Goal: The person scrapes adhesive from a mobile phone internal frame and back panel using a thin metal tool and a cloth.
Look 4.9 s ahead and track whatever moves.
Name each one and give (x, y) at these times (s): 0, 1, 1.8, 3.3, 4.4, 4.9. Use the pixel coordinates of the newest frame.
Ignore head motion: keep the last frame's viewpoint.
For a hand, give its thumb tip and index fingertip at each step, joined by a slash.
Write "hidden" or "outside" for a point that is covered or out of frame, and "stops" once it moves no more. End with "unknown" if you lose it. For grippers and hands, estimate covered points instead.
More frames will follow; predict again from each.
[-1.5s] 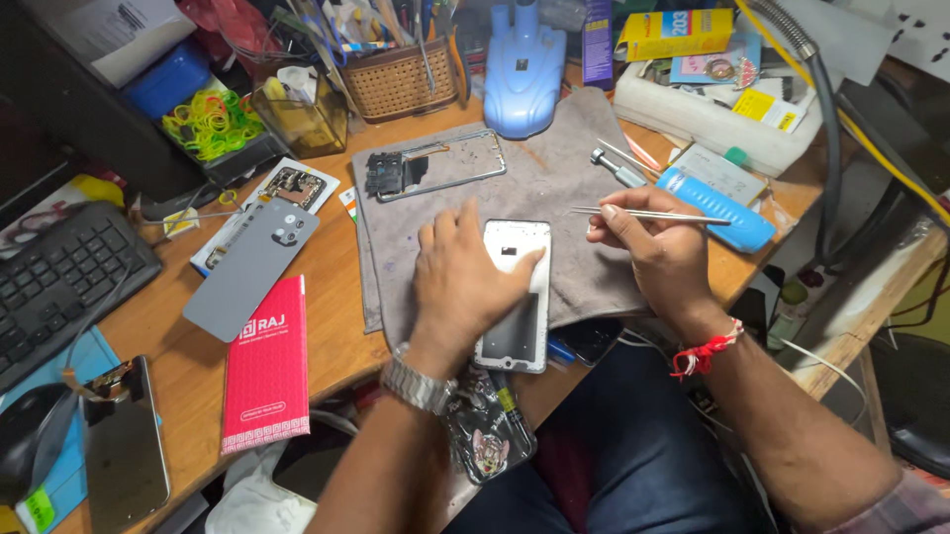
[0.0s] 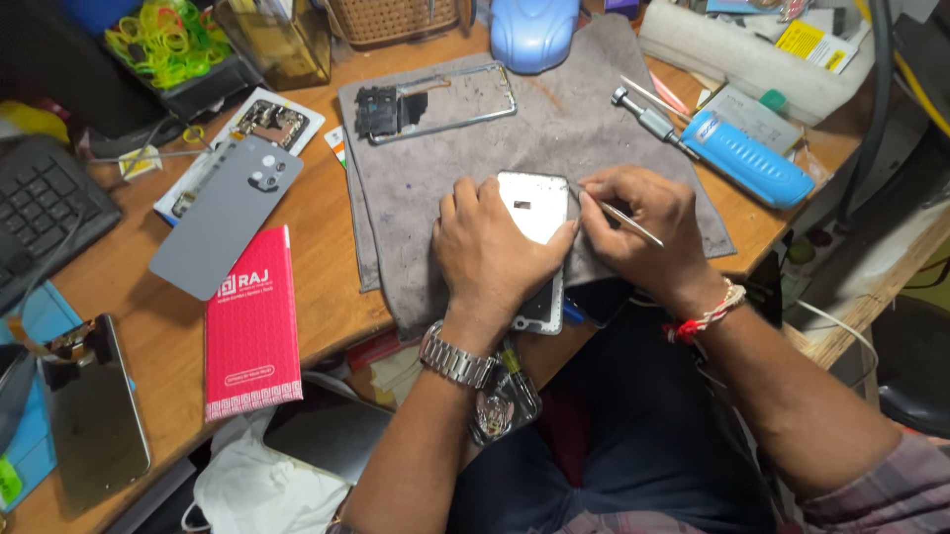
thin metal tweezers: (619, 217) (633, 203) (647, 193) (645, 194) (668, 183) (716, 167)
left hand: (571, 227)/(495, 189) (570, 240)/(497, 197) (572, 240)/(501, 197) (578, 247)/(508, 213) (590, 279)/(500, 185) (579, 300)/(503, 234)
right hand: (585, 198)/(591, 190) (593, 199)/(598, 198) (605, 197)/(607, 192) (601, 196)/(613, 197) (617, 192)/(622, 191) (669, 170)/(672, 175)

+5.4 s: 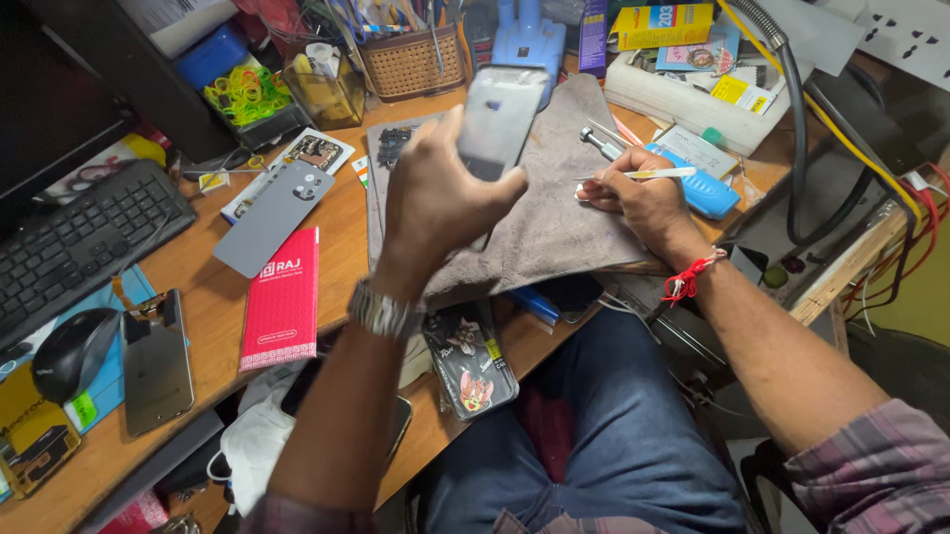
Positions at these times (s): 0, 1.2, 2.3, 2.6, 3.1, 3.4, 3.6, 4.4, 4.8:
white phone internal frame: (488, 148) (513, 211) (508, 212) (504, 214) (510, 216) (506, 213) (502, 212) (497, 208) (507, 209)
thin metal tweezers: (637, 175) (629, 206) (592, 206) (577, 193) (597, 205) (593, 185) (589, 181) (564, 176) (585, 157)
left hand: (516, 183)/(470, 143) (544, 225)/(498, 187) (542, 225)/(496, 189) stops
right hand: (603, 170)/(607, 178) (594, 204)/(592, 198) (569, 197)/(574, 195) (559, 191)/(562, 190) (559, 182)/(561, 177) (556, 174)/(559, 172) (563, 181)/(565, 178) (549, 172)/(553, 172) (546, 165)/(545, 163)

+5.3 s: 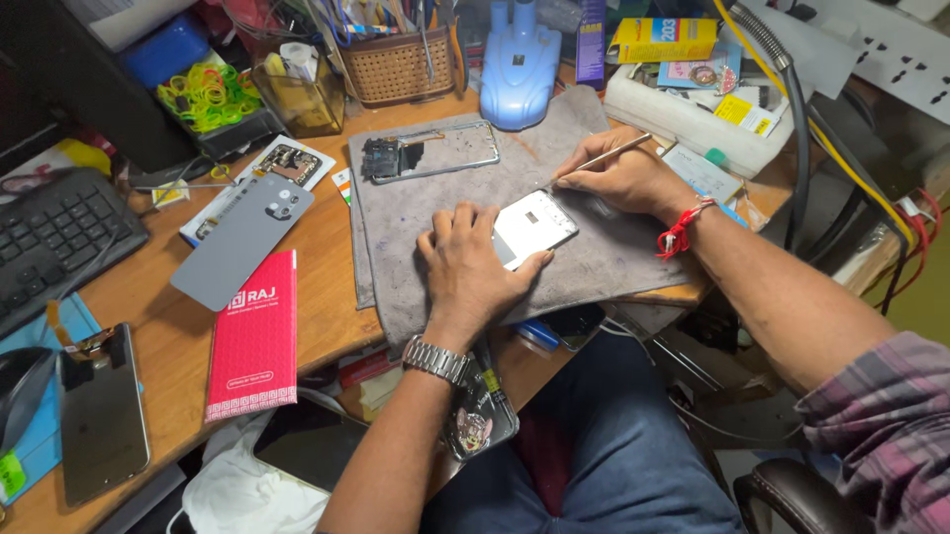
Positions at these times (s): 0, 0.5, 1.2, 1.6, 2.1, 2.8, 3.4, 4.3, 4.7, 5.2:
thin metal tweezers: (598, 160) (619, 148) (684, 209) (663, 237) (651, 245) (631, 242) (611, 241) (583, 226) (562, 217) (571, 216)
left hand: (551, 258)/(500, 213) (552, 260)/(501, 213) (521, 283)/(542, 210) (551, 242)/(466, 190) (560, 241)/(461, 195) (558, 243)/(457, 195) (554, 243)/(454, 195) (549, 243)/(452, 198) (548, 247)/(454, 196) (543, 250)/(452, 198)
right hand: (564, 184)/(560, 182) (575, 168)/(575, 163) (632, 206)/(632, 204) (617, 237)/(618, 236) (610, 240)/(614, 237) (595, 243)/(598, 235) (587, 243)/(586, 229) (556, 231)/(557, 221) (541, 225)/(542, 215) (528, 221)/(532, 215)

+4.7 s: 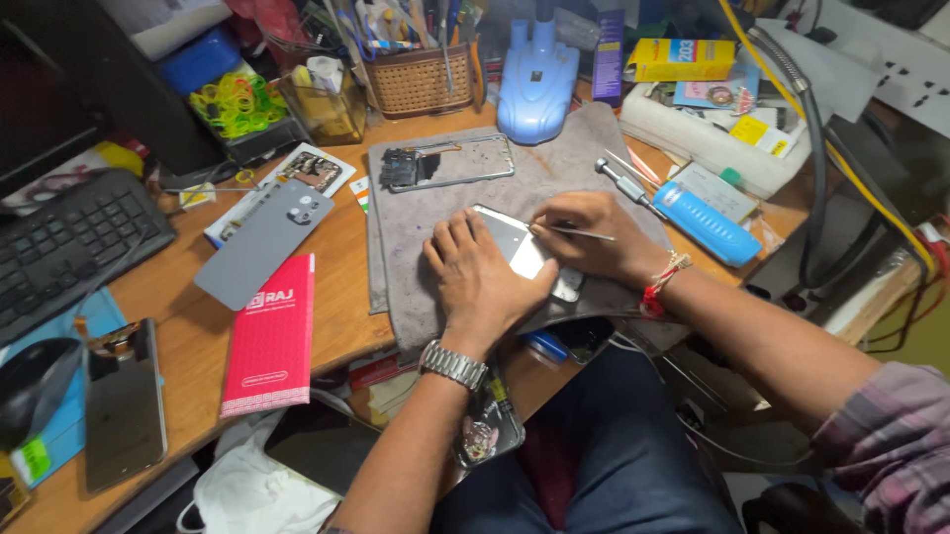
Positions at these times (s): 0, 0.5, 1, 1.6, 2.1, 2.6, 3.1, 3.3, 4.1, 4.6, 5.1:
thin metal tweezers: (573, 231) (582, 231) (567, 225) (525, 205) (544, 210) (528, 192) (530, 178) (526, 184) (522, 188) (522, 188) (528, 200)
right hand: (552, 239)/(553, 229) (539, 235)/(544, 229) (526, 229)/(532, 223) (496, 211)/(498, 204) (501, 213)/(508, 208) (494, 203)/(494, 197) (489, 194)/(491, 194) (487, 201)/(492, 199) (483, 204)/(486, 201) (483, 204)/(489, 201) (490, 207)/(498, 203)

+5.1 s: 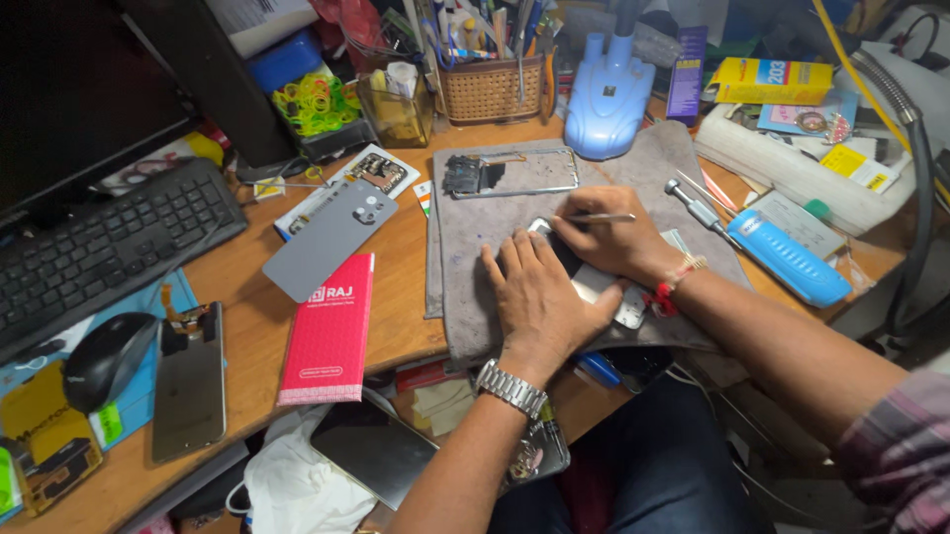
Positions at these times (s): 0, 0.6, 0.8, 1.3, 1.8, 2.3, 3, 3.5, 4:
white phone internal frame: (585, 273) (582, 276) (585, 276) (580, 275) (581, 275) (581, 275) (571, 280) (552, 236) (550, 237)
thin metal tweezers: (591, 218) (587, 203) (583, 208) (578, 214) (576, 216) (576, 218) (571, 234) (575, 194) (561, 210)
left hand: (618, 287)/(527, 230) (617, 286)/(525, 234) (618, 287)/(526, 233) (617, 287)/(525, 235) (615, 288)/(527, 235) (616, 288)/(526, 235) (545, 280)/(492, 243) (526, 245)/(481, 219) (523, 251)/(485, 219)
right hand: (550, 222)/(559, 218) (544, 221)/(546, 217) (543, 227)/(546, 222) (541, 229)/(541, 222) (536, 232)/(539, 225) (537, 235)/(539, 228) (534, 242)/(538, 233) (539, 200)/(541, 192) (527, 212)/(529, 204)

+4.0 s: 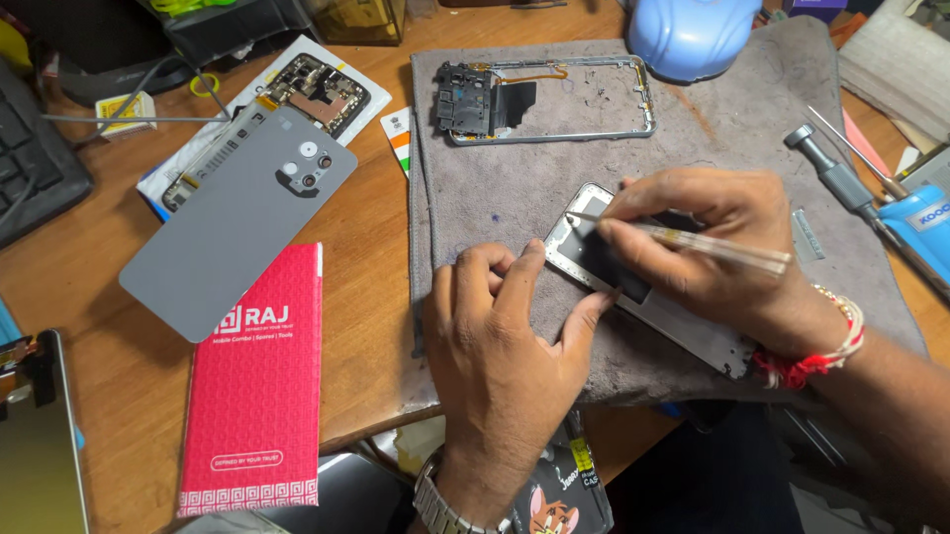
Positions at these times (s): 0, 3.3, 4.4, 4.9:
white phone internal frame: (653, 285) (635, 369) stops
thin metal tweezers: (677, 239) (742, 308) stops
black phone display with orange flex cable: (33, 442) outside outside outside
left hand: (604, 307)/(538, 247) outside outside outside
right hand: (610, 234)/(614, 218) (800, 466)/(790, 397) outside outside

